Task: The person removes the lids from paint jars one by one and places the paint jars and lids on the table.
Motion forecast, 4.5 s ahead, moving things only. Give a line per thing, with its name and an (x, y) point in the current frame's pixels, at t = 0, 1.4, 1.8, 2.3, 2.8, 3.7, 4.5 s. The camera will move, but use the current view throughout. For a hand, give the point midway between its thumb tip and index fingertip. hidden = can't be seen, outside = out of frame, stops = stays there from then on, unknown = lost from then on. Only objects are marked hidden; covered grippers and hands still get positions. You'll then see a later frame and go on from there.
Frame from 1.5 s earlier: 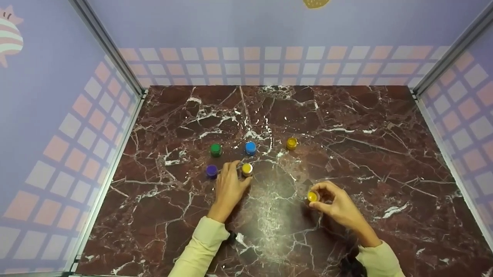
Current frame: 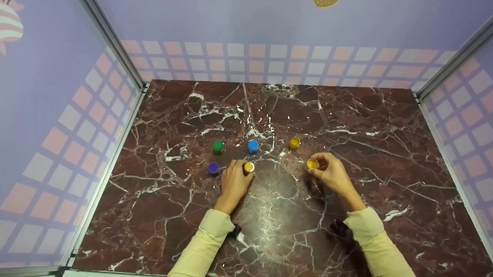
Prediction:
yellow paint jar lid: (312, 164) (292, 157) stops
ochre yellow paint jar: (248, 170) (248, 170) (248, 170) (248, 170) (250, 175) (261, 187) (278, 200)
ochre yellow paint jar lid: (249, 166) (249, 167) (249, 167) (249, 167) (251, 171) (262, 183) (280, 197)
left hand: (249, 164) (248, 166) (248, 166) (249, 166) (249, 171) (261, 183) (278, 197)
right hand: (308, 162) (288, 155) (288, 155) (294, 154) (291, 162) (290, 177) (283, 191)

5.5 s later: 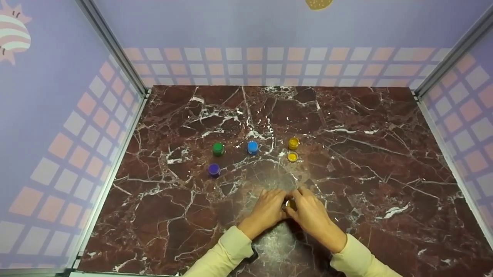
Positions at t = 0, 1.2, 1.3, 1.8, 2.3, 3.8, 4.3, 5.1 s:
right hand: (286, 200) (284, 198) (283, 199) (285, 202) (287, 192) (282, 198) (285, 203) (290, 185)

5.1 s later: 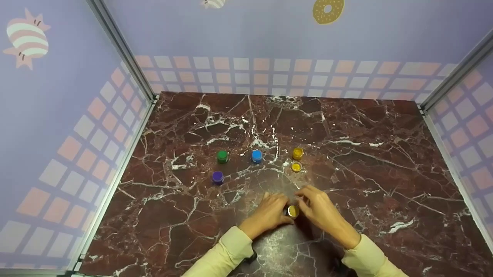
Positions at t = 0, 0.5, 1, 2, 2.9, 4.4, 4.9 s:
right hand: (294, 195) (290, 200) (288, 206) (286, 210) stops

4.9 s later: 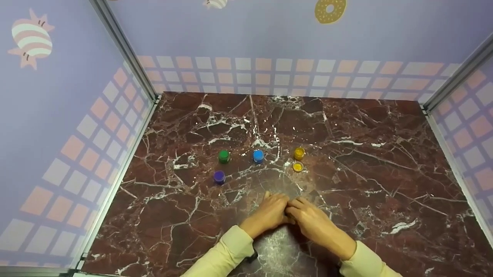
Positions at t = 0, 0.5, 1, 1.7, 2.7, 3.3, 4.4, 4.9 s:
right hand: (288, 211) (287, 211) (290, 201) (290, 208) (289, 213) (289, 208) stops

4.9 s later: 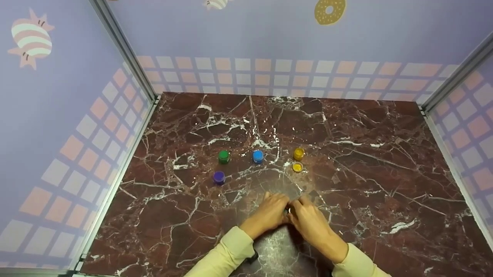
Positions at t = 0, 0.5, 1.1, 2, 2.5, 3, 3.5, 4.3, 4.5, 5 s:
ochre yellow paint jar: hidden hidden (292, 211) (303, 205) (311, 203) (319, 199) (326, 189) (331, 170) (332, 167) (333, 161)
ochre yellow paint jar lid: hidden hidden (303, 205) (331, 197) (345, 196) (355, 197) (362, 197) (368, 197) (371, 196) (371, 193)
left hand: (286, 211) (285, 211) (289, 210) (299, 202) (306, 199) (314, 196) (321, 186) (326, 168) (327, 165) (327, 159)
right hand: (289, 208) (289, 207) (298, 200) (329, 192) (344, 192) (354, 193) (361, 193) (367, 192) (370, 192) (369, 188)

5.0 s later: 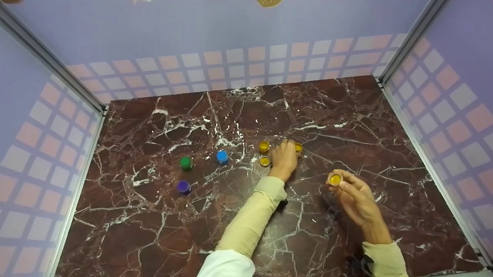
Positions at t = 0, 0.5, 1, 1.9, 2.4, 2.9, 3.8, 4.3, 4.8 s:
ochre yellow paint jar lid: (335, 179) (335, 178) (337, 178) (335, 179) (332, 179) (324, 178) (316, 184) (313, 188) (313, 188)
left hand: (293, 148) (293, 144) (289, 143) (292, 154) (280, 168) (254, 176) (214, 163) (215, 156) (218, 153)
right hand: (333, 175) (333, 173) (335, 174) (333, 175) (330, 175) (321, 173) (312, 180) (308, 184) (308, 186)

